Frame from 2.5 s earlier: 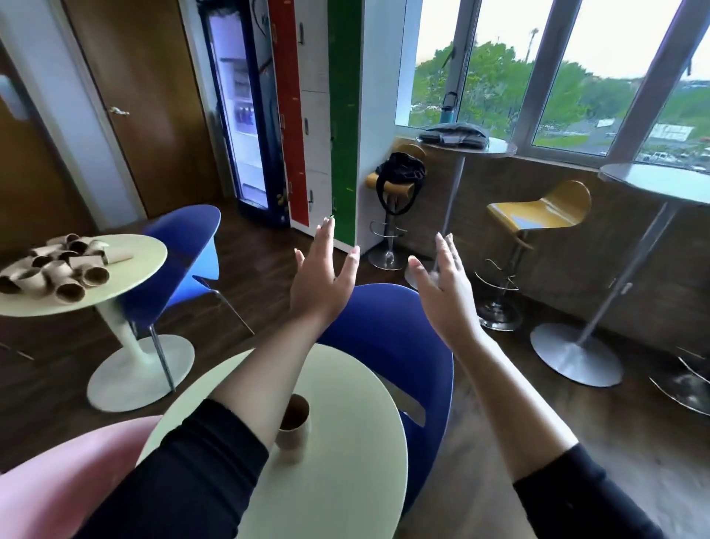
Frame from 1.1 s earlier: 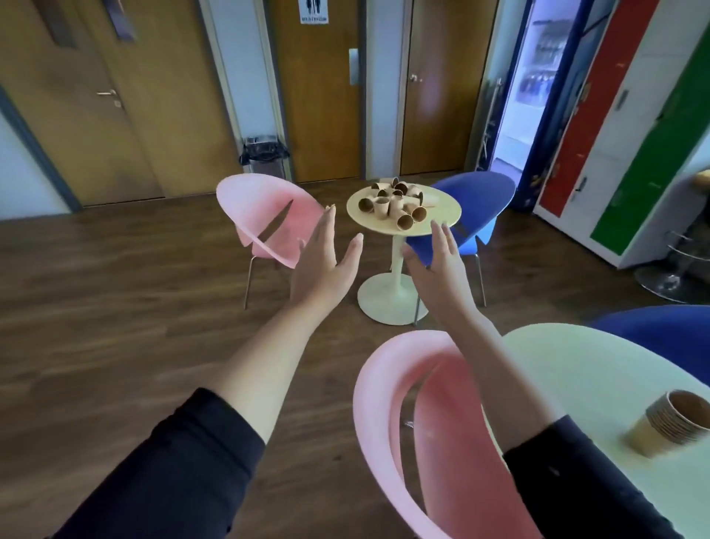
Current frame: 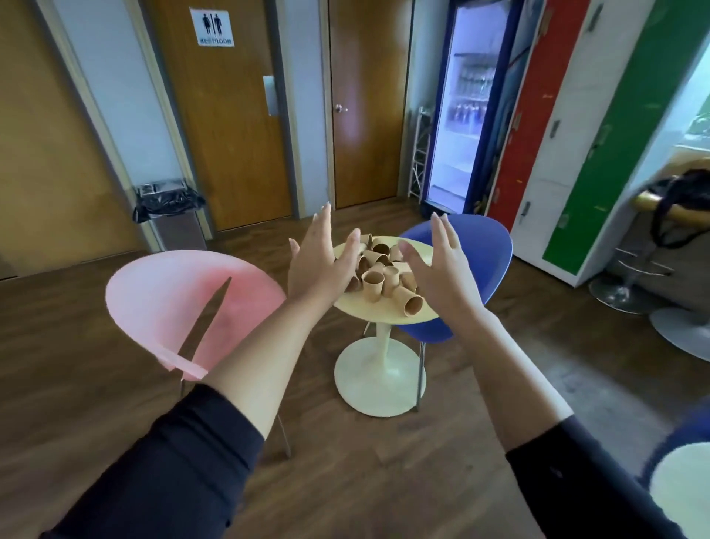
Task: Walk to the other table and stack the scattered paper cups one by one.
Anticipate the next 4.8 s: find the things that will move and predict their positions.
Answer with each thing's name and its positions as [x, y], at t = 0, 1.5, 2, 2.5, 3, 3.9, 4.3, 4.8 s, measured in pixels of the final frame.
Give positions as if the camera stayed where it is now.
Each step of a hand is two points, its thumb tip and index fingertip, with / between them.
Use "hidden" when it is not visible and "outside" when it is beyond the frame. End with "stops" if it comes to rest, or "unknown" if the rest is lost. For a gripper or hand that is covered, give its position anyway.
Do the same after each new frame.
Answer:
brown paper cup: [407, 301] [407, 301] [407, 301] [407, 301] [407, 301] [405, 300] [407, 286] [379, 270]
left hand: [358, 227]/[329, 200] [391, 138]/[379, 126] [384, 168]/[375, 159] [378, 232]/[368, 227] [384, 253]/[364, 246] [385, 284]/[365, 273] [386, 282]/[370, 271] [379, 282]/[373, 265]
right hand: [403, 237]/[435, 209] [410, 144]/[426, 134] [403, 175]/[419, 170] [397, 241]/[407, 240] [396, 259]/[407, 257] [401, 297]/[416, 295] [403, 283]/[418, 275] [373, 266]/[383, 254]

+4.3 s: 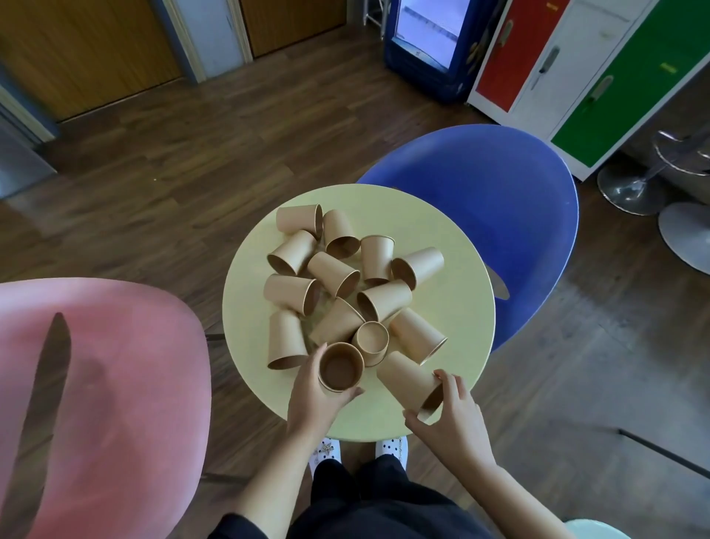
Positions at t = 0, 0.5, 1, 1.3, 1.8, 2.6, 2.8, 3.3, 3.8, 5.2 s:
brown paper cup: [341, 368] [327, 375] [332, 375] [333, 372] [340, 370] [339, 371] [343, 369] [349, 368] [355, 365] [388, 350]
brown paper cup: [408, 383] [350, 367] [339, 368] [339, 367] [341, 367] [341, 367] [345, 365] hidden hidden hidden
brown paper cup: [372, 341] [372, 341] [372, 341] [372, 341] [372, 341] [389, 360] [396, 360] [375, 342] [359, 358] [392, 345]
brown paper cup: [417, 335] [417, 335] [417, 335] [417, 335] [417, 335] [417, 335] [417, 335] [417, 335] [417, 335] [442, 307]
left hand: [366, 391]/[328, 346] [353, 398]/[335, 351] [352, 394]/[336, 358] [359, 391]/[338, 356] [364, 393]/[323, 355] [366, 394]/[323, 356] [372, 389]/[334, 354] [379, 388]/[351, 346] [375, 388]/[352, 346] [411, 374]/[389, 336]
right hand: [406, 413]/[432, 372] [338, 394]/[356, 334] [333, 381]/[326, 334] [332, 361]/[329, 339] [387, 333]/[372, 369] [396, 347]/[378, 383] [404, 349]/[385, 377] [374, 372]/[380, 318] [356, 380]/[361, 327] [439, 338]/[465, 297]

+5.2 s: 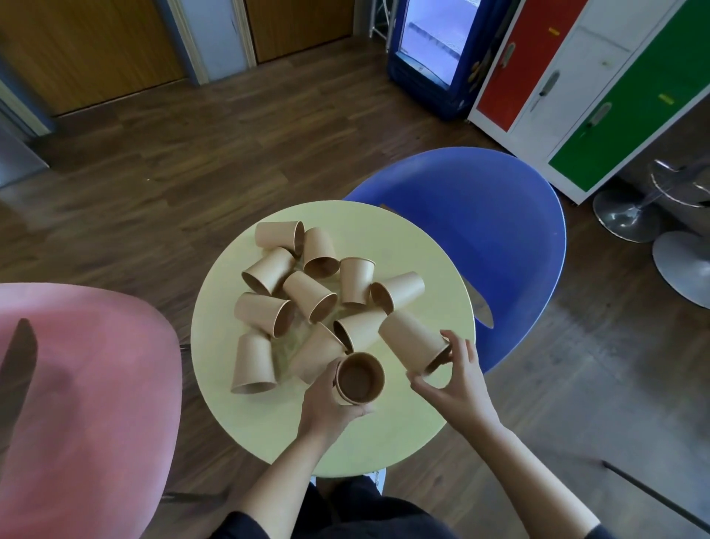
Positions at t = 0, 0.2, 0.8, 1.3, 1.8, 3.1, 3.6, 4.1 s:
brown paper cup: [356, 382] [359, 382] [357, 382] [356, 382] [334, 401] [270, 417] [282, 413] [301, 419]
brown paper cup: [414, 341] [393, 355] [363, 375] [361, 377] [336, 397] [274, 413] [286, 410] hidden
brown paper cup: [316, 352] [316, 352] [316, 352] [316, 352] [316, 352] [322, 350] [315, 364] [317, 400]
left hand: [377, 410]/[357, 369] [380, 413]/[357, 366] [374, 408]/[355, 359] [370, 404]/[353, 360] [354, 430]/[328, 380] [294, 449]/[268, 399] [305, 444]/[282, 397] [316, 437]/[308, 397]
right hand: [407, 375]/[437, 332] [393, 383]/[420, 327] [350, 401]/[359, 338] [350, 402]/[354, 345] [355, 350]/[364, 359] [302, 350]/[310, 362] [277, 403]/[302, 359] [290, 438]/[309, 378]

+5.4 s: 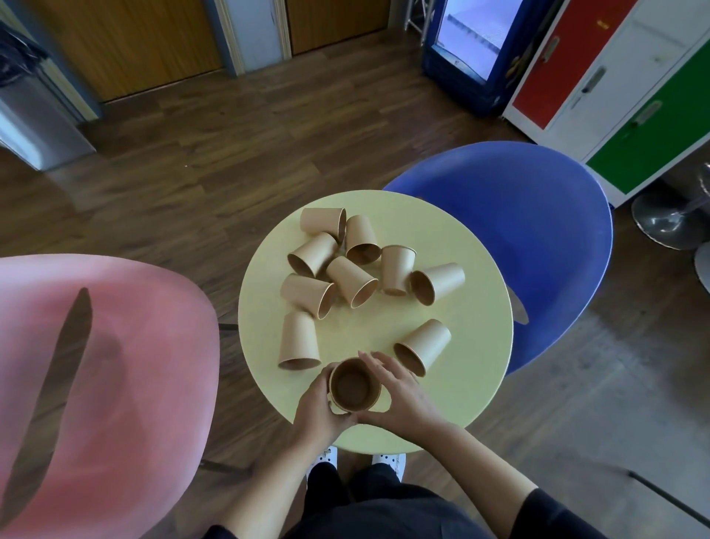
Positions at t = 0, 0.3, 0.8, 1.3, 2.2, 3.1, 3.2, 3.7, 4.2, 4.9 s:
brown paper cup: [351, 391] [353, 391] [364, 380] [396, 355] [404, 352] [406, 352] [405, 352] [382, 362] [335, 376] [308, 386]
brown paper cup: [354, 385] [355, 385] [368, 375] [400, 350] hidden hidden hidden hidden hidden hidden
brown paper cup: [423, 347] [423, 347] [416, 330] [444, 322] [441, 324] [422, 337] [421, 339] [393, 350] [333, 369] [294, 381]
left hand: [368, 417]/[350, 369] [373, 422]/[335, 359] [380, 407]/[361, 365] [407, 382]/[393, 343] [407, 374]/[402, 336] [429, 371]/[403, 331] [427, 371]/[402, 330] [404, 382]/[380, 340] [353, 397]/[337, 355] [321, 407]/[297, 365]
right hand: [350, 414]/[360, 345] [375, 387]/[389, 314] [430, 364]/[392, 330] [438, 363]/[439, 302] [417, 364]/[430, 303] [414, 370]/[420, 324] [413, 371]/[420, 326] [392, 380]/[397, 333] [335, 370]/[338, 335] [298, 339]/[267, 343]

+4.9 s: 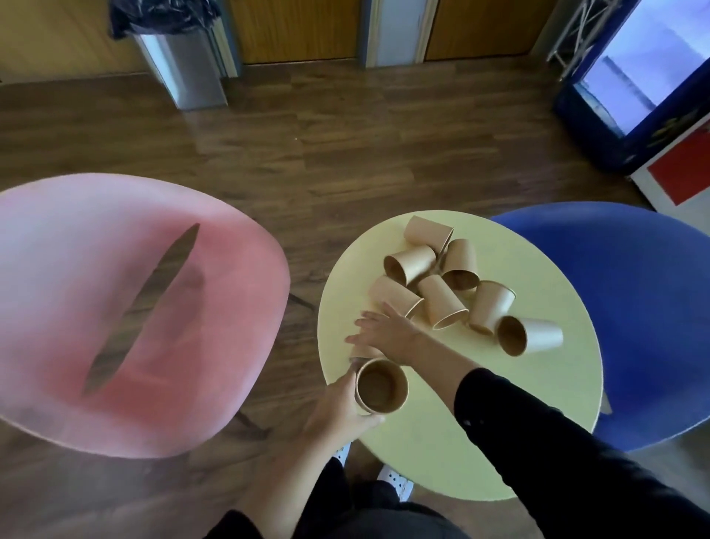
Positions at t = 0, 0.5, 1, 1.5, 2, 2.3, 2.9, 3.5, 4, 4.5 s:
brown paper cup: [377, 390] [377, 390] [376, 391] [378, 394] [377, 391] [376, 391] [380, 348] [383, 338] stops
brown paper cup: [366, 347] [353, 326] [399, 337] [387, 385] [381, 385] [381, 385] [385, 343] [386, 333] [386, 333] [384, 340]
brown paper cup: [395, 297] [395, 297] [395, 297] [395, 297] [395, 297] [395, 297] [394, 300] [390, 298] [401, 261] [397, 300]
left hand: [386, 416]/[372, 366] [386, 415]/[372, 367] [388, 420]/[373, 369] [386, 418]/[379, 369] [399, 425]/[382, 369] [397, 420]/[382, 369] [391, 377]/[380, 334] [393, 366]/[381, 322] [393, 366]/[380, 321] [393, 365]/[372, 326]
right hand: [377, 340]/[346, 333] [360, 345]/[350, 297] [382, 369]/[410, 300] [378, 416]/[389, 345] [377, 414]/[393, 348] [377, 409]/[390, 351] [415, 302]/[412, 303] [408, 305]/[412, 301] [427, 270]/[422, 269] [433, 318]/[415, 307]

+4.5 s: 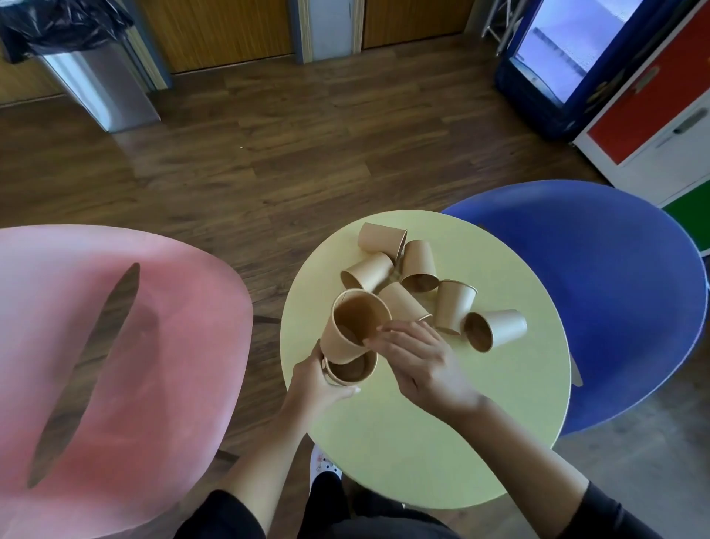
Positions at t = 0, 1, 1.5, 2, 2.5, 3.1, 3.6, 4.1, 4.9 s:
brown paper cup: [346, 366] [348, 361] [367, 342] [379, 334] [379, 334] [378, 335] [375, 336] [379, 331] [423, 344]
brown paper cup: [354, 325] [353, 354] [374, 335] [386, 326] [386, 327] [384, 330] hidden hidden hidden
brown paper cup: [404, 304] [404, 304] [404, 304] [404, 303] [409, 311] [407, 289] [393, 314] [385, 325] [424, 338]
left hand: [361, 391]/[335, 351] [361, 386]/[348, 347] [380, 369]/[366, 330] [389, 360]/[378, 320] [388, 360]/[377, 321] [390, 365]/[373, 322] [391, 363]/[375, 320] [392, 360]/[377, 322] [434, 375]/[421, 331]
right hand: [390, 344]/[369, 336] [409, 362]/[387, 336] [417, 324]/[412, 330] [418, 317]/[416, 314] [425, 323]/[422, 321] [431, 317]/[424, 310] [422, 343]/[401, 332] [417, 352]/[394, 343] [499, 354]/[483, 306]

